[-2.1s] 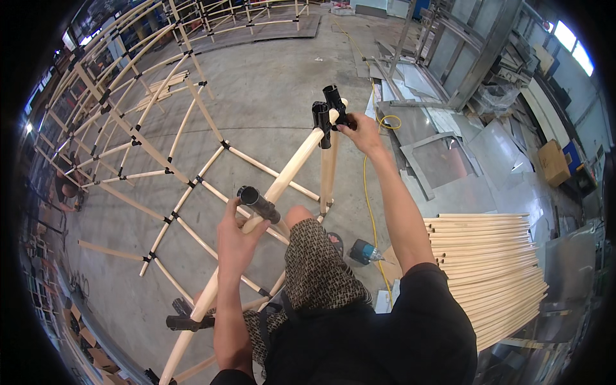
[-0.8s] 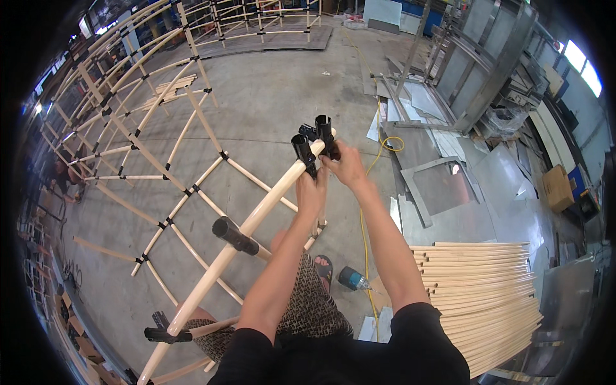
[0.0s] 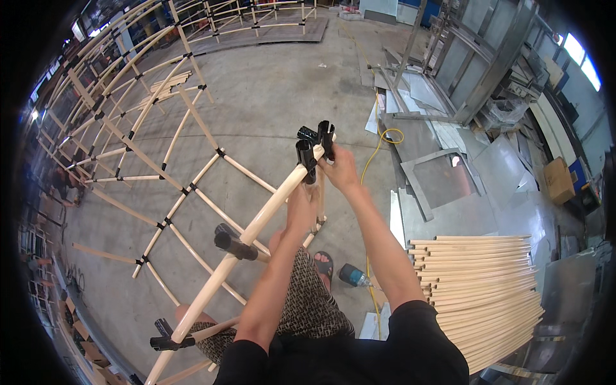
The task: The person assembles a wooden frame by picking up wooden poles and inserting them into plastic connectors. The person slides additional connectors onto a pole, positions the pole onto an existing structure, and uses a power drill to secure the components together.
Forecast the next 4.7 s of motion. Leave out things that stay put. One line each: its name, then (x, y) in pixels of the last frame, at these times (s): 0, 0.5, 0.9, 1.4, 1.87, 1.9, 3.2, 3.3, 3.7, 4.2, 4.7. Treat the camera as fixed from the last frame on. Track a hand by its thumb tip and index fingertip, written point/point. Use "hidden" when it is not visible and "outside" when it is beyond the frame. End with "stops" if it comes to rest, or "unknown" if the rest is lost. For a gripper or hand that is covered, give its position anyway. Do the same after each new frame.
left hand: (321, 187)/(307, 174) (292, 221)/(283, 203) (308, 178)/(294, 178) (303, 181)/(294, 178) (300, 186)/(291, 170) (302, 186)/(292, 169) (304, 187)/(291, 172) (306, 181)/(292, 175) (311, 181)/(293, 177) (310, 181)/(292, 172) (309, 181)/(292, 170)
right hand: (320, 159)/(325, 149) (318, 158)/(326, 150) (317, 160)/(327, 150) (315, 160)/(324, 154) (317, 162)/(323, 151) (319, 162)/(324, 152) (318, 165)/(321, 152) (319, 165)/(321, 153) (318, 165)/(320, 155) (316, 165)/(318, 156) (322, 183)/(328, 169)

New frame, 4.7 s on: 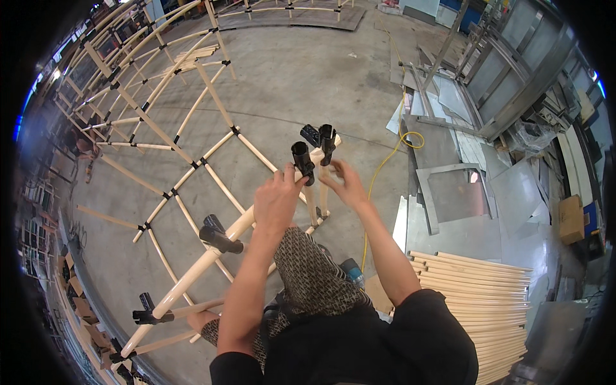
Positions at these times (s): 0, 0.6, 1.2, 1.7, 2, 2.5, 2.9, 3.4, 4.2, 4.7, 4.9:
teal cordless drill: (353, 271) (349, 264) (357, 254) (350, 254) (367, 246) (463, 196) (393, 210) (373, 206) stops
left hand: (306, 180)/(290, 166) (308, 179)/(292, 173) (307, 181)/(291, 172) (310, 179)/(291, 174) (312, 177)/(292, 175) (314, 177)/(293, 175) (314, 177)/(293, 173) (313, 176)/(292, 170) (312, 176)/(293, 175) stops
right hand: (324, 181)/(333, 167) (343, 268)/(357, 259) (356, 247)/(369, 245) (359, 249)/(351, 241) (375, 254)/(377, 238) (446, 208)/(459, 181) (377, 205)/(384, 203) (357, 202)/(363, 202) stops

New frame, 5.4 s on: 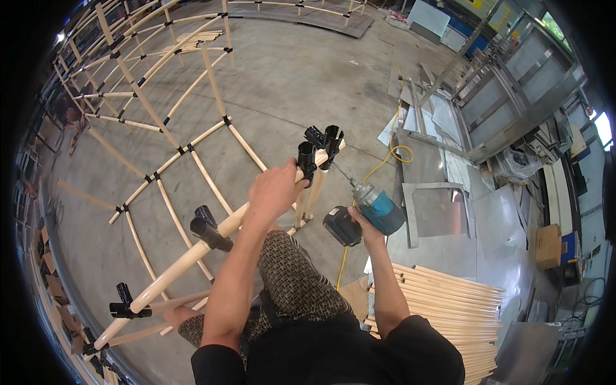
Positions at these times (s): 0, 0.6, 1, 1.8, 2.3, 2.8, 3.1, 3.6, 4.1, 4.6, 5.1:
teal cordless drill: (368, 213) (367, 212) (371, 214) (355, 229) (351, 231) (347, 230) (342, 229) (354, 227) (363, 221) (331, 256) (295, 282)
long wooden pole with connectors: (218, 234) (219, 232) (219, 231) (215, 236) (212, 234) (213, 234) (212, 235) (215, 237) (213, 238) (207, 242) (207, 242)
left hand: (306, 183)/(290, 167) (295, 184)/(294, 163) (294, 183)/(299, 147) (290, 188)/(296, 146) (299, 179)/(287, 145) (300, 178)/(292, 149) (299, 177)/(290, 149) (307, 178)/(296, 149) (296, 185)/(288, 158) (216, 242)/(197, 230) (222, 231)/(221, 221)
right hand: (349, 208)/(354, 212) (348, 207)/(354, 208) (352, 213)/(358, 210) (336, 225)/(340, 226) (331, 232)/(340, 219) (326, 229)/(331, 223) (324, 230)/(330, 222) (333, 226)/(339, 221) (343, 220)/(349, 214) (318, 263)/(318, 249) (288, 282)/(284, 267)

